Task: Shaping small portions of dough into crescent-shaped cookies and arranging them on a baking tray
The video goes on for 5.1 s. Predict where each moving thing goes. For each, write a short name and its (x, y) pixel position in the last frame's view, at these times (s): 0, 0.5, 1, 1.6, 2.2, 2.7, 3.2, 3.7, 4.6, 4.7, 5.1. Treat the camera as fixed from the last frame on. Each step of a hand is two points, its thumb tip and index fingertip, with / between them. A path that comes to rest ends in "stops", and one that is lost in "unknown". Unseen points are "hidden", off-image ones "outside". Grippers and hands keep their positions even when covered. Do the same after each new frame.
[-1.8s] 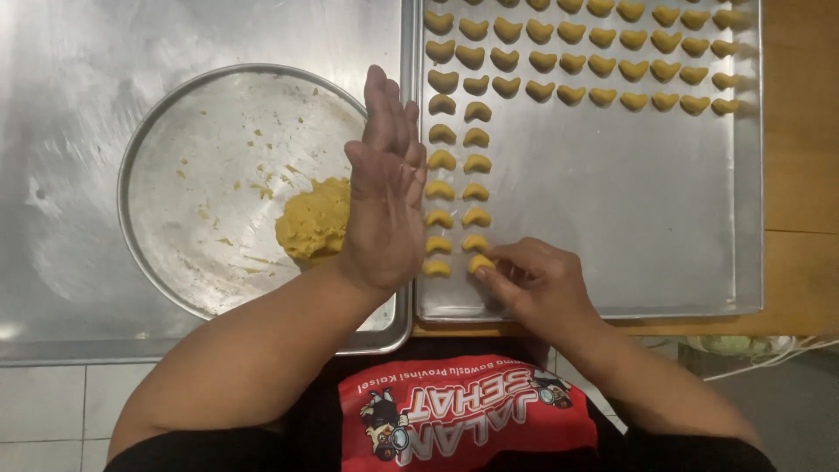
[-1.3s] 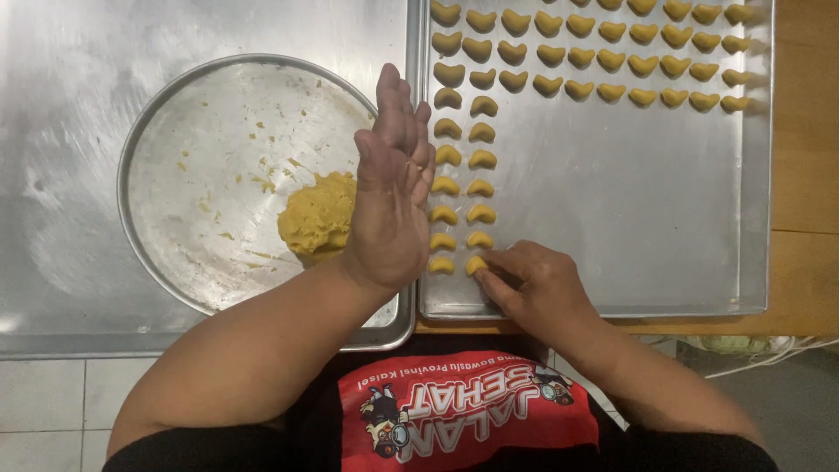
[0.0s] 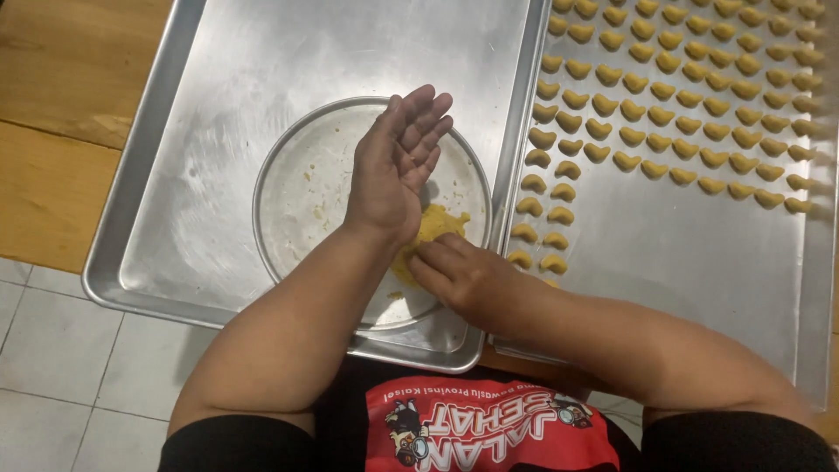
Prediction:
small yellow dough crescent: hidden (474, 236) (473, 223) hidden hidden hidden hidden (616, 272) (592, 262) (590, 261) (581, 257)
left hand: (396, 101)/(433, 90) (444, 125)/(484, 117) (448, 154)/(525, 166) (469, 163)/(574, 185) (563, 175)/(656, 175) (550, 187)/(650, 192) (559, 196)/(645, 187) (589, 219)/(650, 184) (580, 220)/(650, 183) (579, 217)/(652, 183) (534, 177)/(645, 193)
right hand: (428, 270)/(410, 260) (481, 252)/(468, 231) (478, 254)/(467, 233) (528, 297)/(522, 166) (552, 333)/(617, 222) (562, 299)/(622, 184) (576, 296)/(670, 184) (582, 312)/(691, 200) (608, 277)/(717, 170) (574, 326)/(675, 210) (636, 285)/(733, 151)

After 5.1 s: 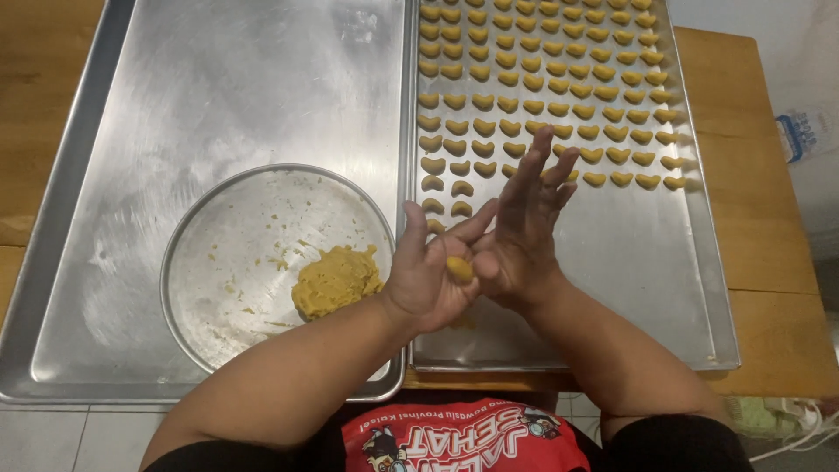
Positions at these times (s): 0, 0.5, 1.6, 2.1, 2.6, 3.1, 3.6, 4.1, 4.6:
small yellow dough crescent: (459, 267) (435, 248) (504, 183) (493, 189) stops
left hand: (395, 204)/(501, 200) (355, 196)/(446, 165) (408, 199)/(411, 174) (424, 197)/(424, 185) unknown
right hand: (483, 282)/(526, 153) (434, 266)/(437, 240) (504, 187)/(506, 177) (499, 192)/(500, 185) (496, 190)/(498, 181) (499, 191)/(500, 176) (372, 317)/(343, 299) (377, 322)/(350, 308) (380, 251)/(360, 225)

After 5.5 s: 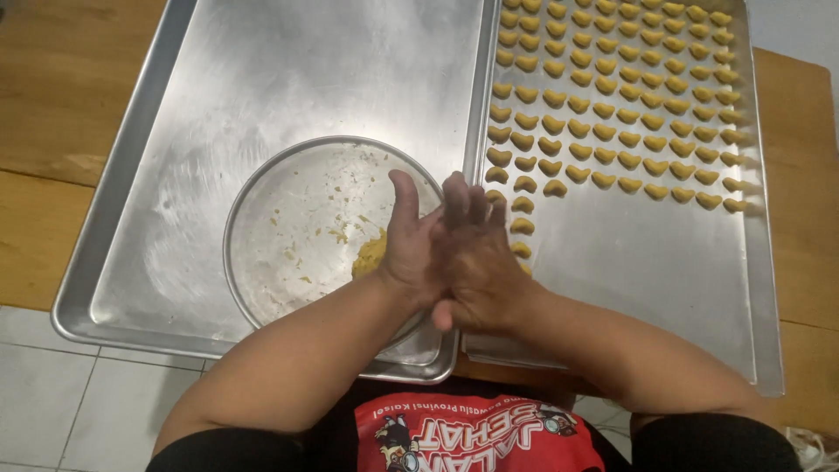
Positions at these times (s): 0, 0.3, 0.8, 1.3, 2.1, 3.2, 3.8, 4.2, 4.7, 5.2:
left hand: (395, 175)/(496, 186) (399, 297)/(470, 182) (476, 209)/(569, 234) (527, 207)/(625, 238) (509, 193)/(596, 196) (506, 206)/(594, 201) (497, 201)/(580, 202) (549, 263)/(597, 189) (534, 276)/(585, 195) (527, 227)/(601, 188)
right hand: (434, 318)/(428, 208) (442, 336)/(446, 219) (467, 377)/(483, 261) (522, 387)/(548, 266) (510, 343)/(551, 233) (533, 294)/(585, 193) (521, 340)/(560, 221) (528, 326)/(601, 216) (534, 329)/(600, 211) (533, 322)/(596, 209)

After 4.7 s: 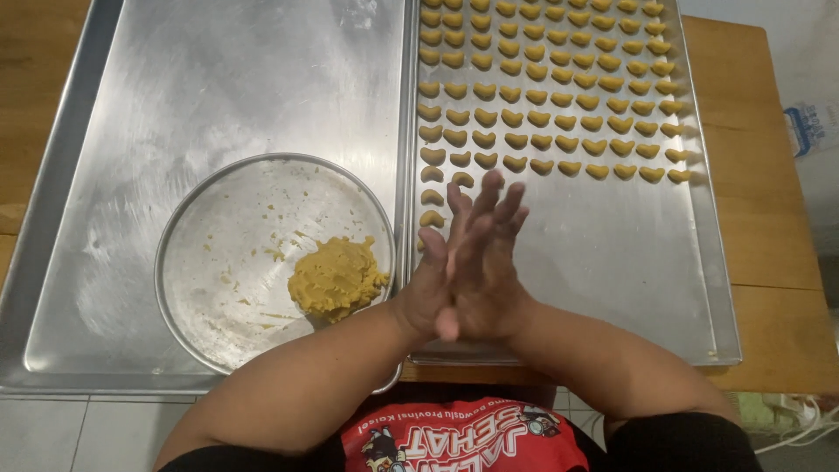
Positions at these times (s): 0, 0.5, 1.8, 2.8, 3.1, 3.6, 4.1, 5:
small yellow dough crescent: hidden hidden (470, 267) (491, 203) stops
left hand: (428, 274)/(486, 185) (416, 226)/(494, 177) (447, 237)/(452, 185) (404, 211)/(399, 169) (412, 209)/(400, 170) (403, 210)/(392, 169) (252, 186)/(261, 141) (197, 139)/(214, 117)
right hand: (439, 328)/(482, 201) (443, 320)/(486, 199) (463, 273)/(462, 258) (496, 208)/(499, 193) (512, 206)/(513, 188) (520, 194)/(521, 178) (449, 245)/(441, 236) (371, 189)/(370, 182)

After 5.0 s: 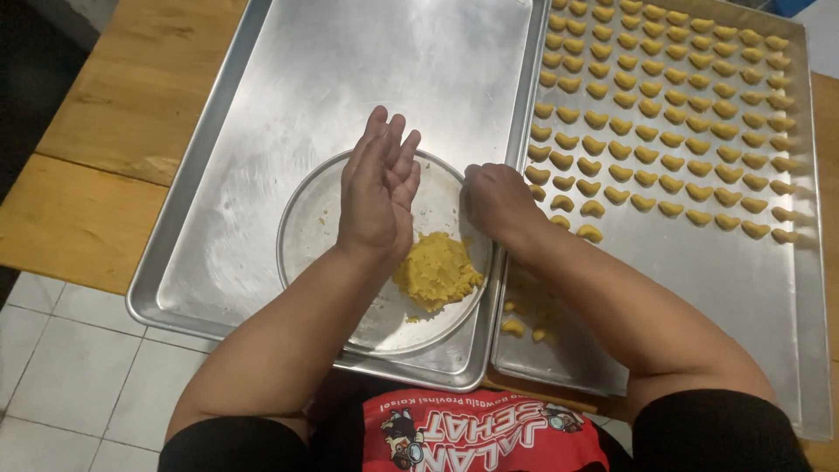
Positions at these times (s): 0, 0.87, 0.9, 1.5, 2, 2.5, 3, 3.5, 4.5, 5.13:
round metal plate: (385, 249) (404, 175) stops
large lump of yellow dough: (437, 270) (442, 205) stops
small yellow dough crescent: hidden hidden hidden (479, 210) (463, 240) hidden hidden hidden hidden hidden
left hand: (378, 133)/(375, 112) (400, 139)/(405, 115) (398, 139)/(404, 115) (399, 151)/(413, 134) (450, 181)/(498, 181) (557, 170)/(641, 209) (540, 239)/(621, 174) (558, 181)/(647, 209) (545, 186)/(632, 208) (564, 189)/(652, 221)
right hand: (475, 196)/(474, 190) (451, 246)/(481, 222) (452, 244)/(479, 224) (478, 219)/(476, 214) (472, 247)/(464, 234) (586, 284)/(580, 190) (543, 304)/(584, 192) (526, 329)/(580, 219) (563, 307)/(624, 200) (581, 282)/(664, 173)

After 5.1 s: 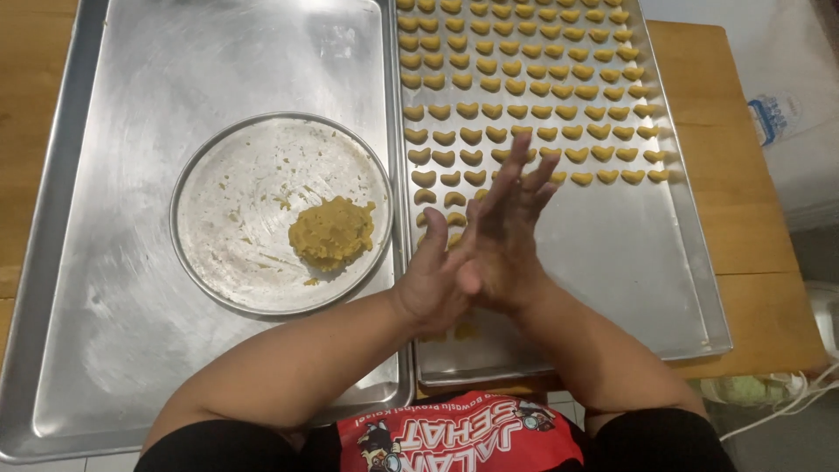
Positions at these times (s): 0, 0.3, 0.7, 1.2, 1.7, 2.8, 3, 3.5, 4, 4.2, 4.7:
small yellow dough crescent: hidden hidden hidden hidden (459, 274) (459, 257) (465, 262) (475, 265) (494, 240) (489, 241) (488, 243)
left hand: (413, 204)/(512, 209) (403, 197)/(502, 198) (418, 212)/(499, 186) (418, 214)/(479, 177) (414, 224)/(467, 184) (397, 198)/(479, 189) (409, 199)/(470, 181) (450, 229)/(449, 192) (432, 210)/(425, 168) (441, 213)/(431, 174) (380, 219)/(370, 174)
right hand: (453, 291)/(496, 168) (445, 323)/(468, 208) (435, 355)/(457, 230) (447, 336)/(484, 219) (455, 311)/(498, 197) (458, 275)/(463, 243) (462, 275)/(463, 250) (474, 266)/(476, 252) (497, 243)/(502, 233) (493, 245)/(498, 233) (496, 246)/(496, 229)

